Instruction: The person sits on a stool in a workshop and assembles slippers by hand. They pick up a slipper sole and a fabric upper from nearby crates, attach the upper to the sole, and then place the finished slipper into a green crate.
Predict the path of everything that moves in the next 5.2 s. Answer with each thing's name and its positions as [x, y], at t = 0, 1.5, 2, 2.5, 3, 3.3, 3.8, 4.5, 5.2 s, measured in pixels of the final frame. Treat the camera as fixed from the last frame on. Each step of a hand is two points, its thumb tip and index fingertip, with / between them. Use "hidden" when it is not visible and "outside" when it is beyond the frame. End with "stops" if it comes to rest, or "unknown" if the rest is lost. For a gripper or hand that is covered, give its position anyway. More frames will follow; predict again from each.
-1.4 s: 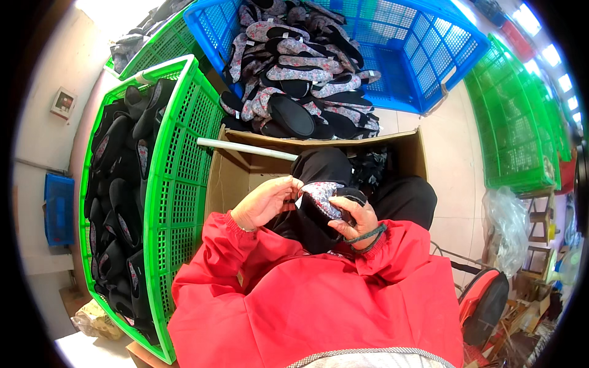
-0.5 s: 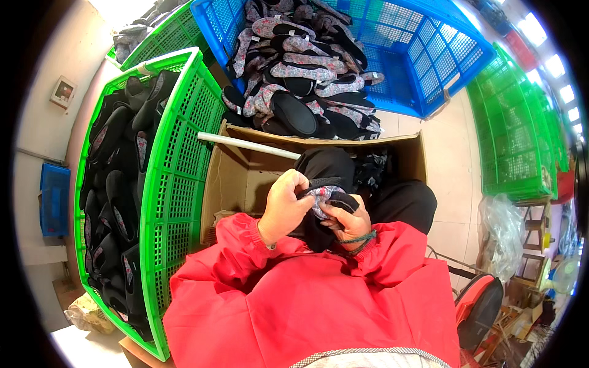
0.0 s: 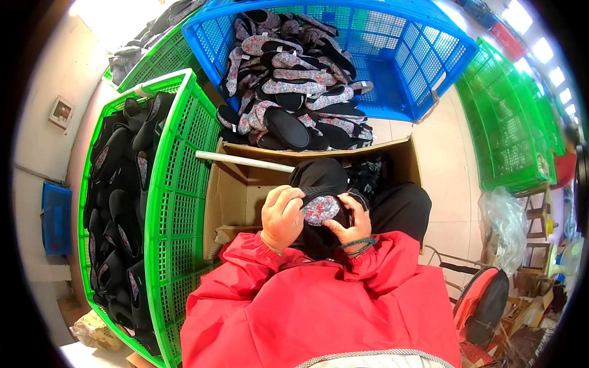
black slipper with floral lining: [324, 208] [311, 187] [305, 182] [308, 192] [308, 215] [291, 208] [310, 206] [344, 201] [99, 253]
small metal thread snips: hidden [332, 200] [320, 202] hidden hidden hidden hidden hidden hidden
left hand: [301, 206]/[303, 203] [309, 171]/[310, 169] [295, 169]/[292, 164] [275, 178]/[276, 163] [284, 188]/[296, 160] [271, 183]/[262, 158] [267, 182]/[261, 172] [287, 205]/[287, 190] [141, 231]/[142, 222]
right hand: [323, 223]/[340, 199] [322, 207]/[330, 205] [315, 210]/[322, 209] [331, 210]/[340, 209] [325, 227]/[332, 224] [337, 222]/[335, 208] [354, 210]/[353, 204] [393, 188]/[390, 179] [381, 182]/[379, 175]

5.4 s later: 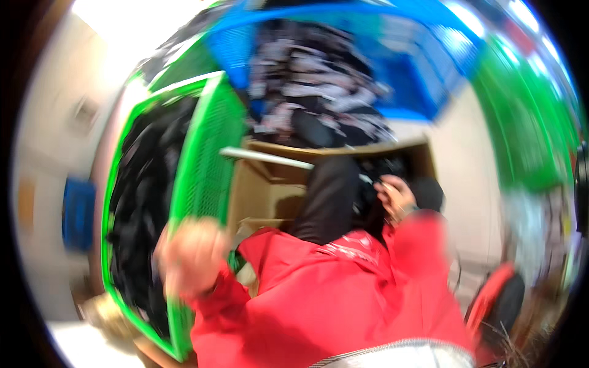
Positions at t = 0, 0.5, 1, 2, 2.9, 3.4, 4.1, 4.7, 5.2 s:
black slipper with floral lining: [306, 126] [306, 126] [306, 126] [301, 127] [307, 148] [315, 236] stops
small metal thread snips: hidden [380, 193] [379, 194] [382, 197] [383, 192] [365, 200] [365, 201] [364, 202] [366, 210]
left hand: [182, 242]/[185, 210] outside outside [313, 133]/[307, 139] [299, 156]/[303, 151] [299, 241]/[297, 223] [332, 217]/[332, 209] [357, 194]/[356, 193] [359, 194]/[355, 195]
right hand: [384, 184]/[383, 178] [368, 192]/[366, 187] [365, 193]/[364, 189] [369, 196]/[364, 191] [370, 194]/[364, 189] [355, 205]/[350, 196] [352, 207]/[349, 194] [347, 211]/[353, 199] [373, 211]/[364, 213]

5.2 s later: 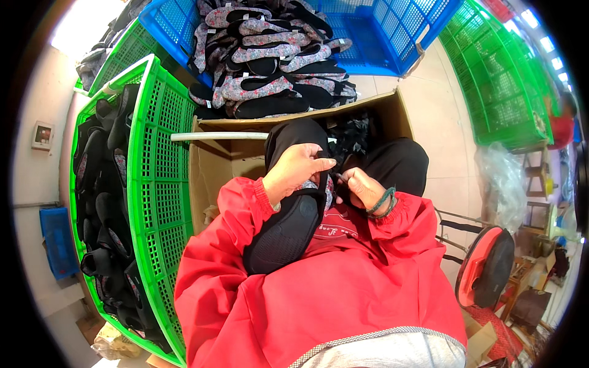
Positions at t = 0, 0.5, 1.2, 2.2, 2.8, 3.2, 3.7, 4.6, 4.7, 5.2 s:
black slipper with floral lining: [291, 219] [290, 221] [290, 221] [290, 220] [289, 220] [289, 220] [289, 223] [301, 192] stops
small metal thread snips: [341, 178] [330, 189] [329, 187] [329, 186] [331, 184] [329, 187] [332, 177] [337, 170] [334, 170] [324, 169]
black fabric scrap: [325, 167] [326, 168] [328, 168] [328, 167] [313, 131] [355, 125] hidden hidden hidden hidden
left hand: [331, 161]/[326, 162] [333, 163]/[325, 157] [334, 162]/[325, 154] [335, 162]/[323, 153] [317, 126]/[317, 129] [356, 127]/[358, 107] [322, 194]/[334, 187] [301, 165]/[300, 150] [302, 166]/[297, 152] [310, 168]/[306, 157]
right hand: [350, 179]/[340, 181] [335, 191]/[334, 194] [335, 188]/[334, 191] [335, 188]/[335, 190] [335, 184]/[331, 187] [330, 185]/[326, 188] [337, 167]/[329, 174] [349, 173]/[336, 169] [343, 174]/[333, 169] [325, 179]/[326, 169]

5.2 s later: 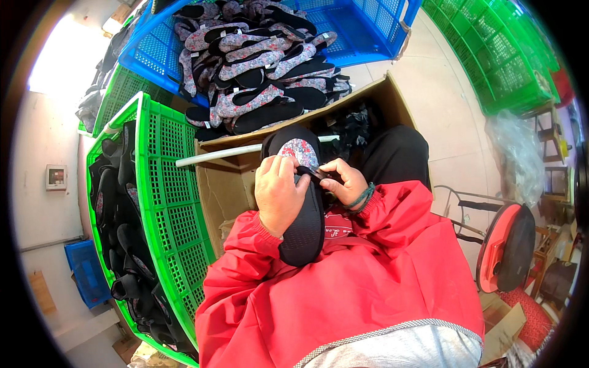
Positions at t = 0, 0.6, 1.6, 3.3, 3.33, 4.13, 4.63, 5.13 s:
black slipper with floral lining: [301, 202] [303, 202] [295, 201] [315, 193] [315, 193] [311, 200] [307, 200] [289, 207]
small metal thread snips: [320, 173] [321, 172] [329, 167] [348, 160] [348, 160] [348, 156] [362, 151] [350, 155]
left hand: [304, 175]/[296, 166] [307, 175]/[301, 166] [285, 190]/[282, 179] [320, 237]/[324, 230] [320, 238]/[324, 230] [313, 241]/[318, 232] [305, 236]/[306, 227] [271, 198]/[283, 194]
right hand: [322, 183]/[323, 172] [322, 179]/[323, 171] [330, 173]/[328, 161] [327, 163]/[336, 154] [328, 161]/[336, 156] [330, 163]/[329, 161] [347, 148]/[345, 158] [340, 157]/[330, 151]

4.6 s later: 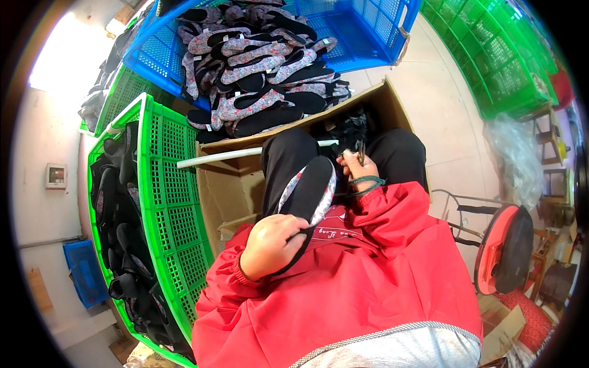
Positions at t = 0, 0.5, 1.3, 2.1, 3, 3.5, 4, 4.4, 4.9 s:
black slipper with floral lining: [306, 201] [287, 208] [285, 193] [287, 176] [280, 174] [290, 159] [349, 155] [308, 184] [300, 188]
small metal thread snips: [360, 155] [348, 158] [354, 158] [353, 167] [349, 165] hidden hidden hidden hidden
left hand: [302, 236]/[304, 227] [269, 198]/[282, 194] [209, 192]/[212, 180] [309, 190]/[311, 183] [316, 188]/[312, 179] [316, 183]/[308, 170] [340, 155]/[347, 149] [291, 179]/[296, 183] [283, 188]/[280, 192]
right hand: [346, 152]/[344, 161] [338, 159]/[329, 154] [337, 163]/[332, 156] [335, 171]/[333, 163] [333, 169]/[331, 166] [331, 173]/[331, 167] [361, 165]/[368, 152] [308, 208]/[306, 185] [290, 200]/[290, 181]

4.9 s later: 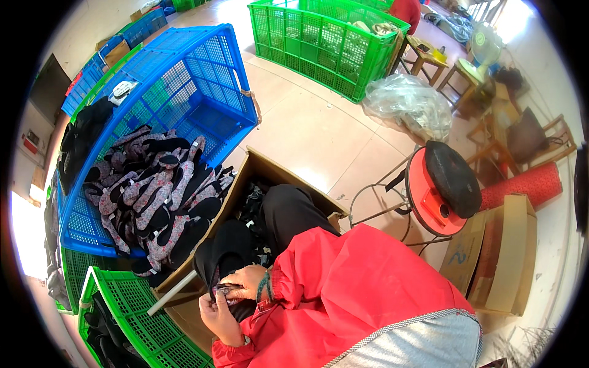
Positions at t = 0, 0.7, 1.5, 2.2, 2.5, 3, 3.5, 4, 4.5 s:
black slipper with floral lining: [230, 285] [229, 270] [229, 275] [233, 273] [235, 272] [234, 274] [236, 278] [233, 284] [235, 288]
small metal thread snips: hidden [226, 269] [254, 212] [267, 200] [268, 199] [265, 203] [254, 230] [257, 237] [264, 252]
left hand: [218, 292]/[219, 297] [244, 298]/[217, 295] [214, 300]/[198, 292] [213, 301]/[196, 292] [213, 301]/[196, 292] [214, 301]/[197, 291] [222, 303]/[205, 291] [218, 305]/[211, 302] [208, 310]/[194, 301]
right hand: [228, 298]/[222, 284] [221, 278]/[221, 275] [241, 229]/[233, 215] [256, 222]/[249, 201] [261, 220]/[249, 199] [251, 213]/[246, 206] [249, 247]/[240, 240] [252, 259]/[240, 246] [260, 274]/[247, 265]

